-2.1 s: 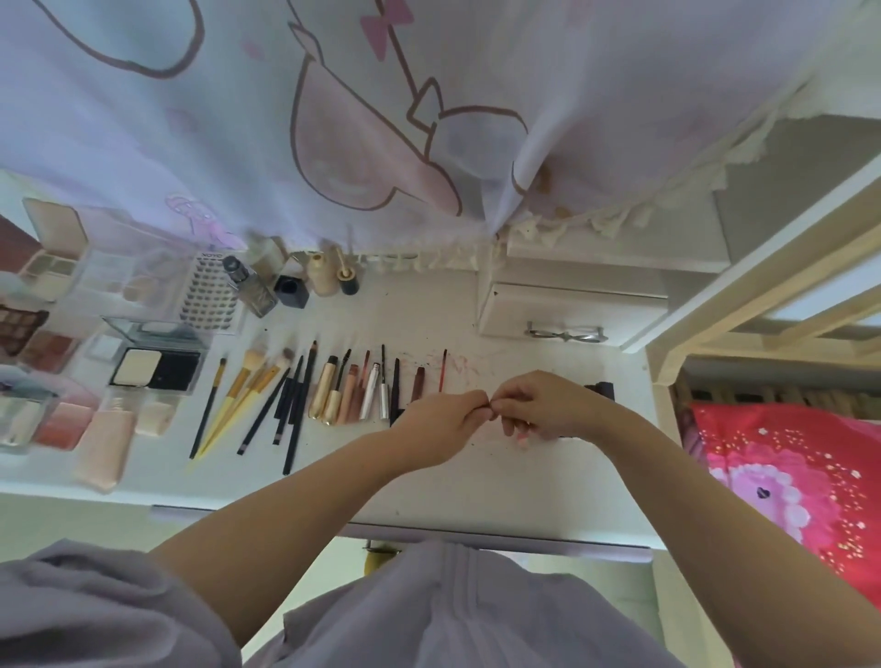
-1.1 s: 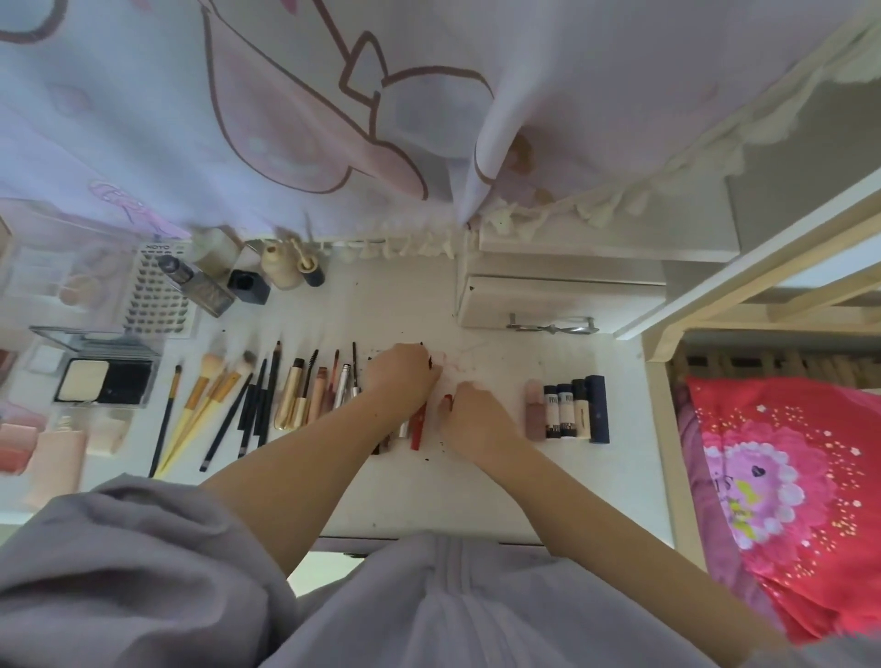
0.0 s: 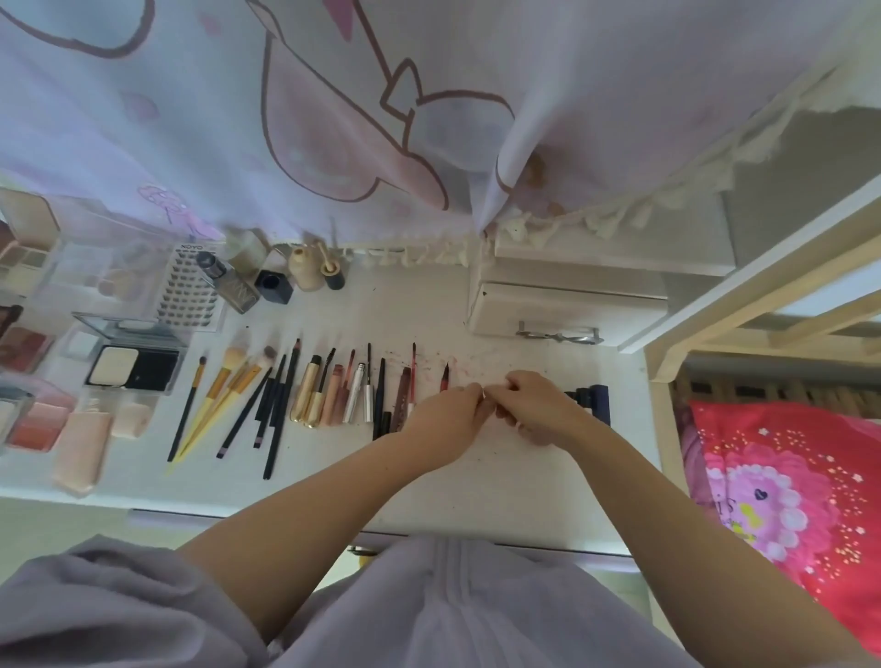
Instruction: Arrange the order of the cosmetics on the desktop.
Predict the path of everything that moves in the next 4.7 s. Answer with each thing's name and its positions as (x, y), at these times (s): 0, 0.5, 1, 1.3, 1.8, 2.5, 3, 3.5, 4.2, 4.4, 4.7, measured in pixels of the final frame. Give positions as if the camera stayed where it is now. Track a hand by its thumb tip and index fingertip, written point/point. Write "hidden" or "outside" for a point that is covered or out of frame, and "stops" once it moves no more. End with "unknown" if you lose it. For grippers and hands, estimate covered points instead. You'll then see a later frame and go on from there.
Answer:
slim silver and peach lipstick: hidden hidden (418, 399) (483, 365) stops
peach lipstick cap: hidden hidden (554, 429) (516, 382) (493, 361) stops
dusty pink lip gloss tube: (538, 422) (538, 422) (538, 422) (539, 424) (539, 428) (540, 432) (505, 423) (497, 425) (479, 428) (471, 417) (473, 403)
pink applicator cap: (538, 397) (538, 397) (538, 397) hidden hidden hidden hidden hidden (504, 426) (493, 419) (494, 407)
left hand: (492, 397)/(473, 407) (484, 440)/(475, 451) (416, 410)/(413, 427) (476, 375)/(475, 372) (476, 361)/(473, 350) (539, 416)/(517, 403) (507, 429)/(490, 414) (496, 428)/(483, 433) (478, 410)/(470, 454) (471, 402)/(466, 441) (472, 388)/(467, 424)
right hand: (488, 388)/(498, 403) (466, 422)/(468, 464) (553, 419)/(551, 442) (510, 373)/(511, 379) (489, 364)/(488, 361) (531, 384)/(529, 383) (501, 395)/(518, 414) (506, 390)/(488, 429) (503, 386)/(493, 433) (494, 402)/(492, 418) (487, 388)/(481, 401)

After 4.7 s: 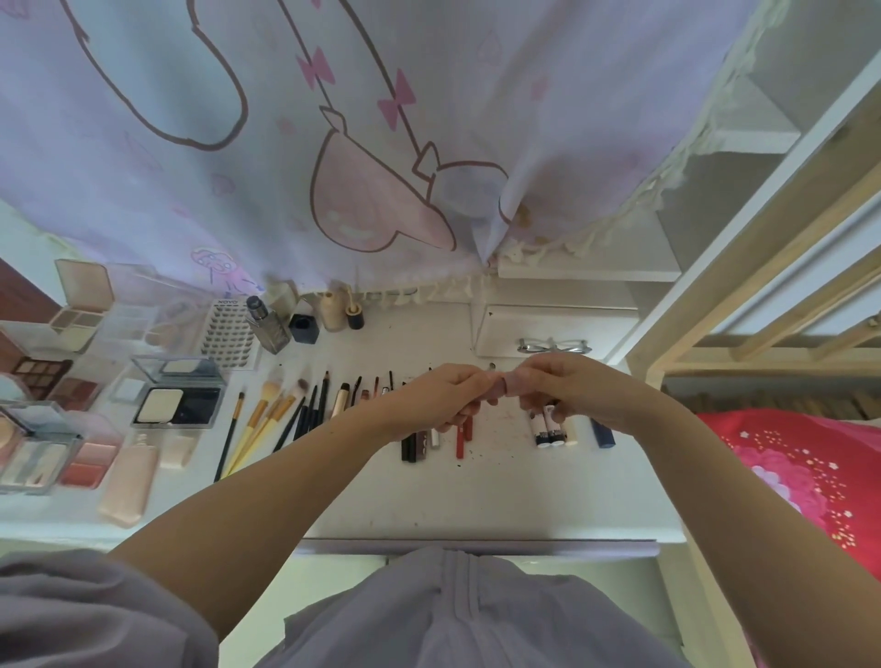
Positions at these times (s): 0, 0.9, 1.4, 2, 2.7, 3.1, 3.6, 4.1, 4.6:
dusty pink lip gloss tube: (497, 387) (478, 399) (473, 400) (482, 402) stops
pink applicator cap: (516, 383) (516, 389) (532, 404) (512, 394) (498, 400) stops
white lip tint tube: (540, 431) (540, 431) (540, 431) hidden hidden hidden (554, 404) (537, 458) (501, 482)
black lip tint applicator cap: (557, 402) (557, 402) (557, 402) hidden hidden hidden hidden hidden (526, 486)
left hand: (496, 371)/(493, 405) (489, 377)/(484, 413) (478, 403)/(483, 402) (491, 396)/(488, 390) (491, 416)/(484, 419) (558, 408)/(545, 404) (563, 398)/(554, 410) (544, 454)/(538, 474) (521, 488)/(510, 496)
right hand: (508, 369)/(502, 387) (514, 399)/(505, 385) (525, 402)/(514, 409) (503, 396)/(504, 394) (552, 386)/(543, 378) (546, 385)/(554, 389) (549, 377)/(572, 402) (540, 439)/(539, 461) (519, 479)/(520, 496)

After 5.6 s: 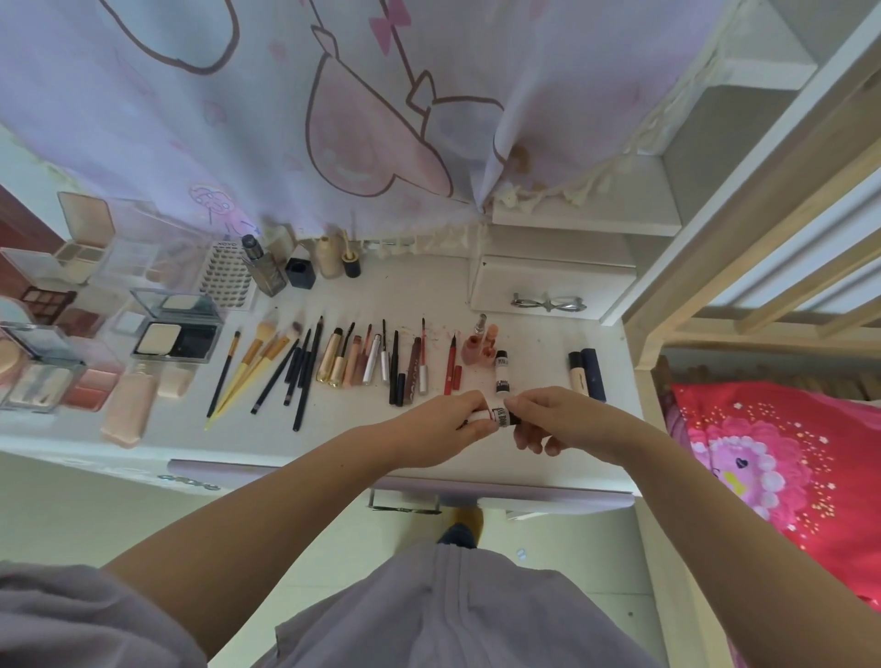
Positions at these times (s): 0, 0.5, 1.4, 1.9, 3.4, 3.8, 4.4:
white lip tint tube: (480, 416) (466, 398) (463, 377) stops
black lip tint applicator cap: (507, 416) (543, 396) (488, 380) stops
white lip tint tube: (502, 376) (502, 376) (502, 376) (500, 380) (578, 379) (580, 386) (545, 359)
black lip tint applicator cap: (501, 355) (501, 355) (501, 355) (501, 355) (605, 371) (611, 376) (599, 343)
left hand: (498, 421)/(487, 426) (472, 399)/(473, 410) (470, 377)/(463, 366) (501, 413)/(495, 425) (585, 371)/(582, 394) (589, 380)/(586, 405) (548, 352)/(542, 360)
right hand: (498, 403)/(500, 426) (543, 403)/(531, 397) (486, 391)/(492, 382) (498, 353)/(503, 345) (586, 367)/(589, 380) (602, 379)/(591, 376) (595, 353)/(586, 349)

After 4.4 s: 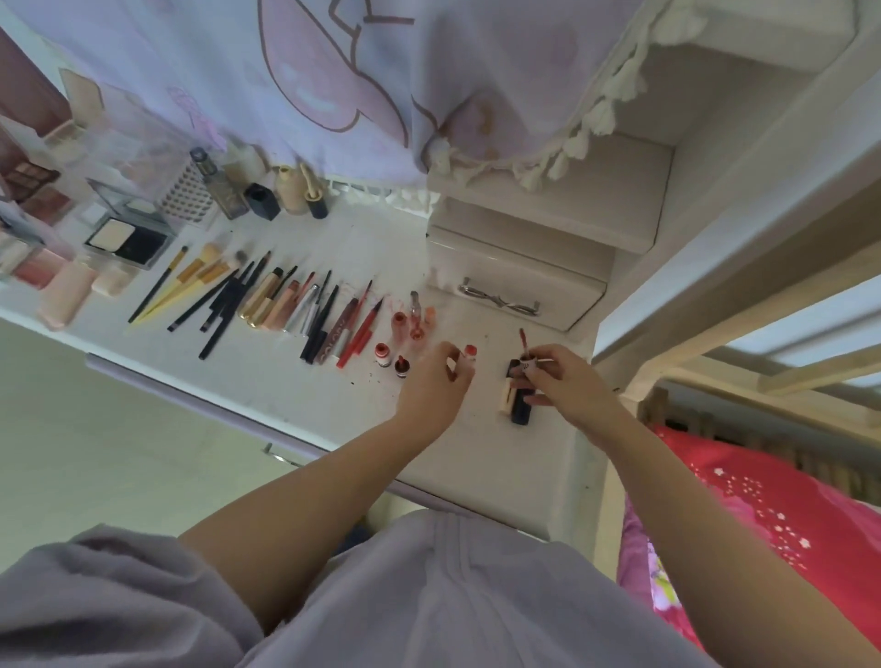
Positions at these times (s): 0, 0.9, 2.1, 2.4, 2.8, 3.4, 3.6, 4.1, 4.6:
white lip tint tube: (467, 359) (462, 338) stops
black lip tint applicator cap: (527, 359) (489, 342) stops
beige lip gloss tube: (507, 395) (507, 395) (498, 378) (487, 389) (485, 379) (495, 380) (493, 384) (492, 385) (486, 384)
black lip gloss applicator cap: (513, 369) (513, 369) (512, 381) (507, 391) (507, 379) (524, 379) (520, 383) stops
left hand: (469, 353)/(464, 360) (476, 380)/(463, 378) (508, 378)/(491, 396) (497, 391)/(481, 399) (499, 381)/(484, 381) (507, 385)/(488, 388) (503, 386)/(483, 387) stops
right hand: (527, 368)/(520, 361) (523, 349)/(518, 340) (504, 350)/(509, 382) (497, 359)/(503, 398) (501, 369)/(499, 387) (521, 355)/(516, 391) (517, 364)/(510, 385) (514, 367)/(515, 382) (508, 357)/(509, 388)

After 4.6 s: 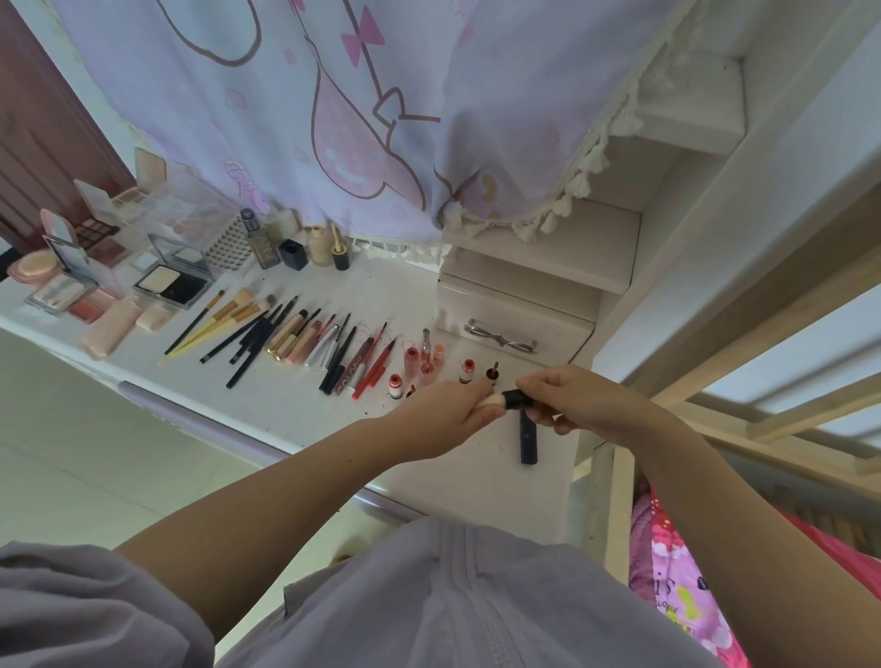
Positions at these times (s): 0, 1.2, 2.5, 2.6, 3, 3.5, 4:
beige lip gloss tube: (491, 401) (455, 423) (460, 394) stops
black lip gloss applicator cap: (516, 399) (526, 422) (483, 398) stops
navy lipstick: (529, 443) (529, 443) (518, 454) (513, 440) (514, 421) (466, 421) (442, 417)
navy lipstick cap: (527, 420) hidden (523, 419) (528, 418) (535, 426) (532, 415) (484, 426)
left hand: (501, 405)/(485, 410) (458, 426)/(453, 431) (513, 448)/(495, 457) (522, 444)/(508, 452) (524, 422)/(515, 428) (475, 430)/(467, 437) (449, 422)/(448, 412)
right hand: (511, 377)/(512, 406) (522, 423)/(515, 419) (514, 420)/(523, 419) (514, 414)/(521, 420) (501, 397)/(525, 427) (529, 424)/(513, 419) (476, 438)/(476, 423)

